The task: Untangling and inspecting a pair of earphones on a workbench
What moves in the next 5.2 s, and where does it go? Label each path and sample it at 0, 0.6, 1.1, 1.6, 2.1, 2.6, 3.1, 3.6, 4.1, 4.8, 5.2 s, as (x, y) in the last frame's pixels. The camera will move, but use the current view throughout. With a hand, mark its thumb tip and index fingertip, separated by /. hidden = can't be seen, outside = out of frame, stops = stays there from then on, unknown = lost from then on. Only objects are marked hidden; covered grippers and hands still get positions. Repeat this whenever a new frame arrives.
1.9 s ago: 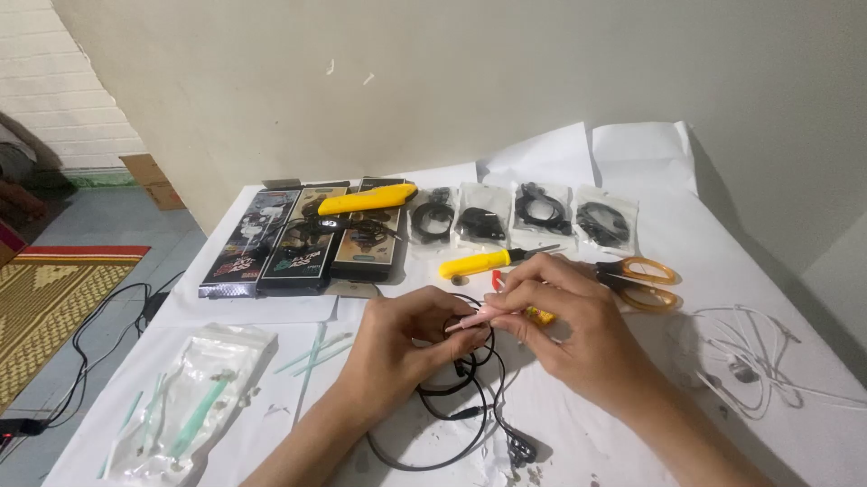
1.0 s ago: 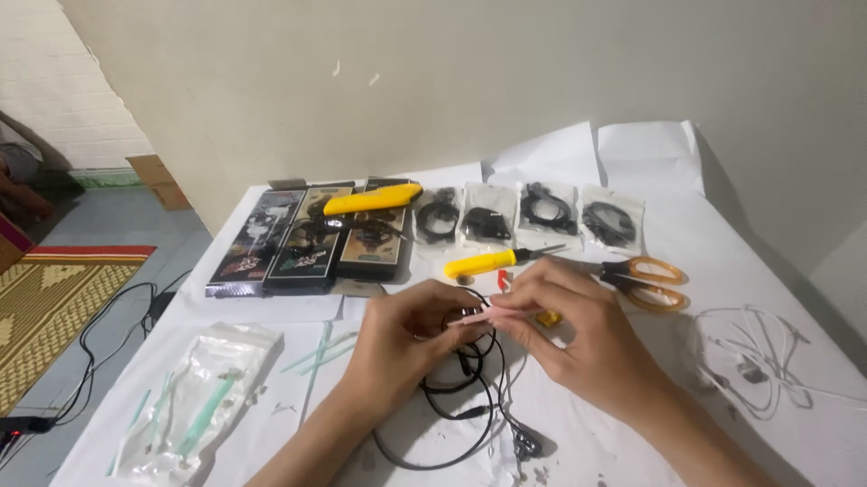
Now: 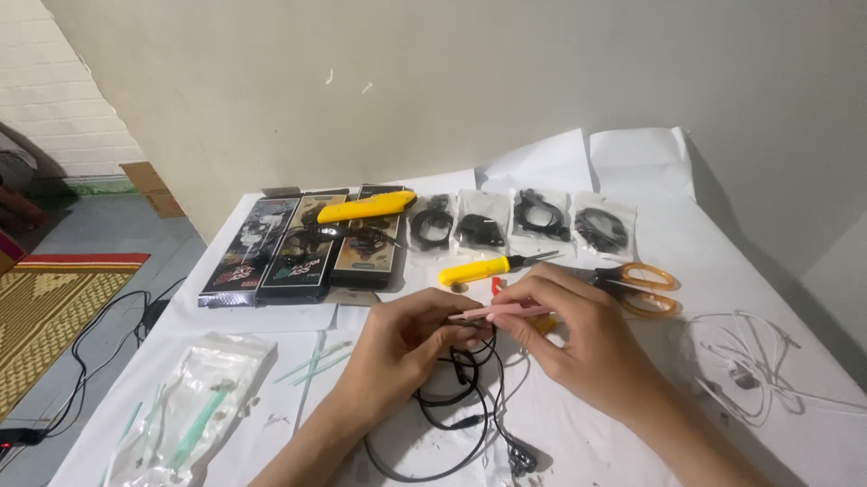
left hand: (461, 328)/(478, 309) (461, 324)/(469, 313) (472, 346)/(473, 314) (479, 343)/(477, 327) (470, 324)/(465, 312) (471, 328)/(470, 321) (463, 323)/(452, 320) (471, 326)/(462, 325) (472, 326)/(463, 326) (474, 327)/(465, 324) (483, 342)/(480, 339)
right hand: (496, 319)/(495, 312) (490, 323)/(490, 311) (490, 338)/(498, 320) (495, 339)/(489, 334) (493, 329)/(495, 337) (489, 335)/(501, 333) stops

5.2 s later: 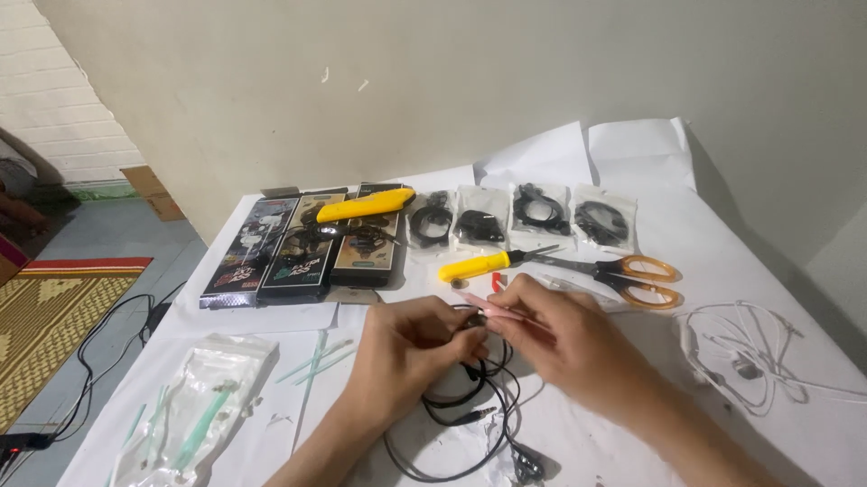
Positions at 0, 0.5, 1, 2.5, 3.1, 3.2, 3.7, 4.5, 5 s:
black wired earphones: (467, 394) (463, 374) (461, 366) (451, 366) (463, 383) stops
pink pen-shaped tool: (511, 315) (556, 278) (561, 296) hidden hidden hidden hidden hidden hidden
left hand: (483, 337)/(480, 334) (463, 319)/(457, 308) (470, 317)/(463, 310) (457, 303)/(444, 301) (469, 323)/(469, 314) (471, 328)/(466, 317) (470, 330)/(462, 321) (468, 331)/(463, 318) (462, 320)/(466, 311)
right hand: (491, 332)/(500, 330) (545, 288)/(557, 281) (546, 296)/(555, 290) (522, 297)/(525, 301) (489, 331)/(487, 329) (488, 331)/(486, 330) (489, 321)/(491, 323) (487, 328)/(479, 322) (485, 327)/(488, 330)

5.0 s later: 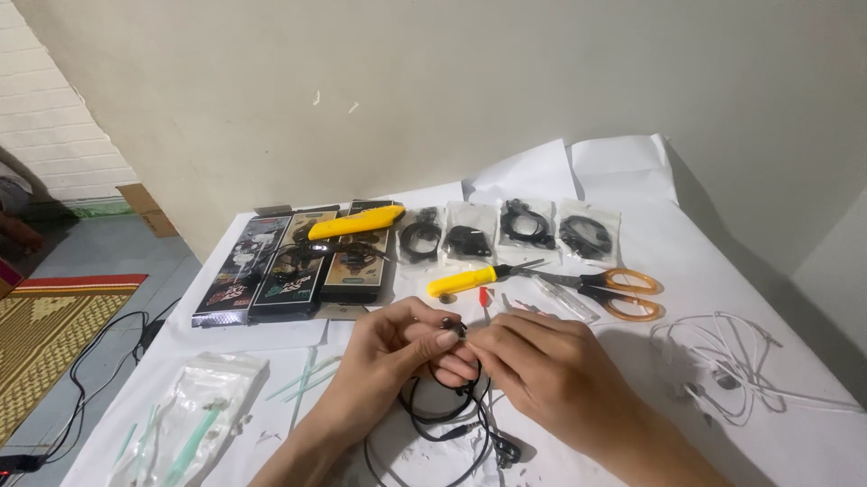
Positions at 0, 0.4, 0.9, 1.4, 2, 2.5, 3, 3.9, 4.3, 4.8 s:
thin pale green cleaning stick: (491, 338) (490, 338) (503, 336) (501, 336) (515, 326) (526, 318) (509, 348) (489, 343) (489, 343) (504, 341)
left hand: (450, 337)/(455, 329) (452, 343)/(459, 322) (457, 354)/(458, 332) (454, 344)/(453, 326) (459, 357)/(452, 341) (453, 361)/(453, 355) (464, 364)/(456, 345) (467, 353)/(472, 324) (467, 355)/(466, 333) (464, 351)/(465, 337)
right hand: (471, 344)/(474, 348) (479, 343)/(483, 349) (478, 346)/(480, 352) (478, 347)/(478, 345) (484, 347)/(485, 354) (506, 331)/(502, 335) (474, 353)/(480, 359) (477, 348)/(475, 352) stops

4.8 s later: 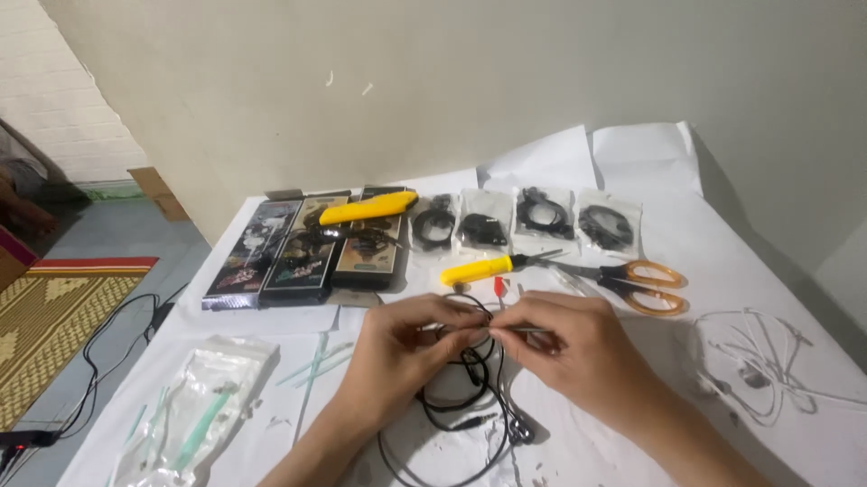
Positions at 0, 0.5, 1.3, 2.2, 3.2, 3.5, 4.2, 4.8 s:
left hand: (480, 338)/(482, 324) (480, 340)/(484, 327) (479, 335)/(483, 321) (483, 349)/(479, 331) (488, 354)/(478, 348) stops

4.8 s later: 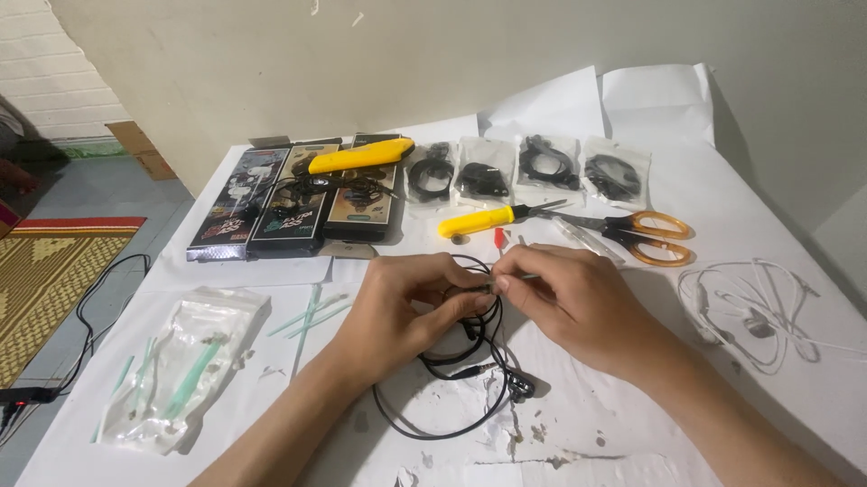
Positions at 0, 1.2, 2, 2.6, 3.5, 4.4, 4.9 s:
left hand: (488, 302)/(482, 299) (479, 303)/(468, 296) (479, 302)/(481, 290) (481, 302)/(480, 286) (478, 301)/(475, 282) (481, 299)/(469, 291) (486, 292)/(477, 283)
right hand: (501, 282)/(505, 296) (494, 290)/(494, 288) (499, 286)/(500, 291) (497, 288)/(504, 299) (500, 285)/(509, 291) (603, 341)/(603, 362) (684, 403)/(680, 410)

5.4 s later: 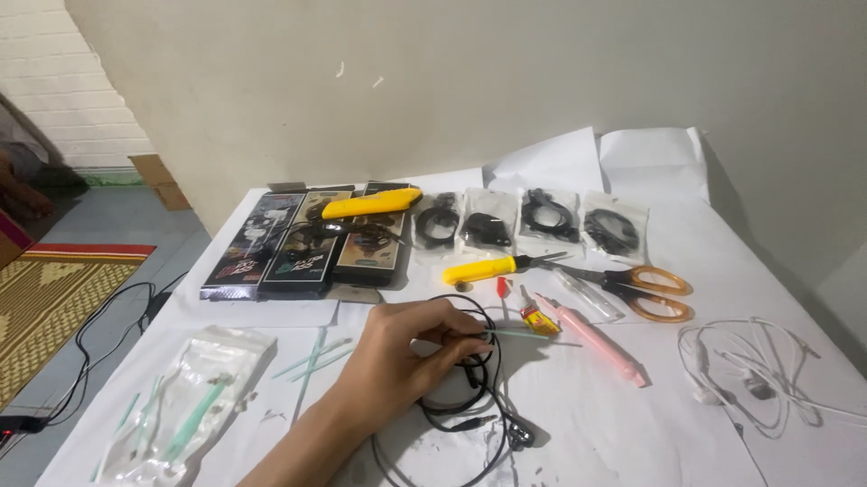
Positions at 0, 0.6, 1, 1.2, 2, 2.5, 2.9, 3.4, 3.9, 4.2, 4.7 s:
black wired earphones: (463, 395) (454, 401) (453, 402) (444, 402) (433, 389) (451, 399) stops
thin pale green cleaning stick: (520, 334) (500, 326) (513, 314) (527, 304) (594, 256) (527, 314) (512, 324) (515, 335) hidden hidden hidden
left hand: (483, 345)/(474, 339) (460, 328)/(455, 329) (464, 331)/(469, 309) (425, 301)/(436, 270) (328, 250)/(317, 235) (468, 332)/(469, 303) (474, 339)/(482, 322) (474, 344)/(476, 323) (476, 354)/(483, 335) stops

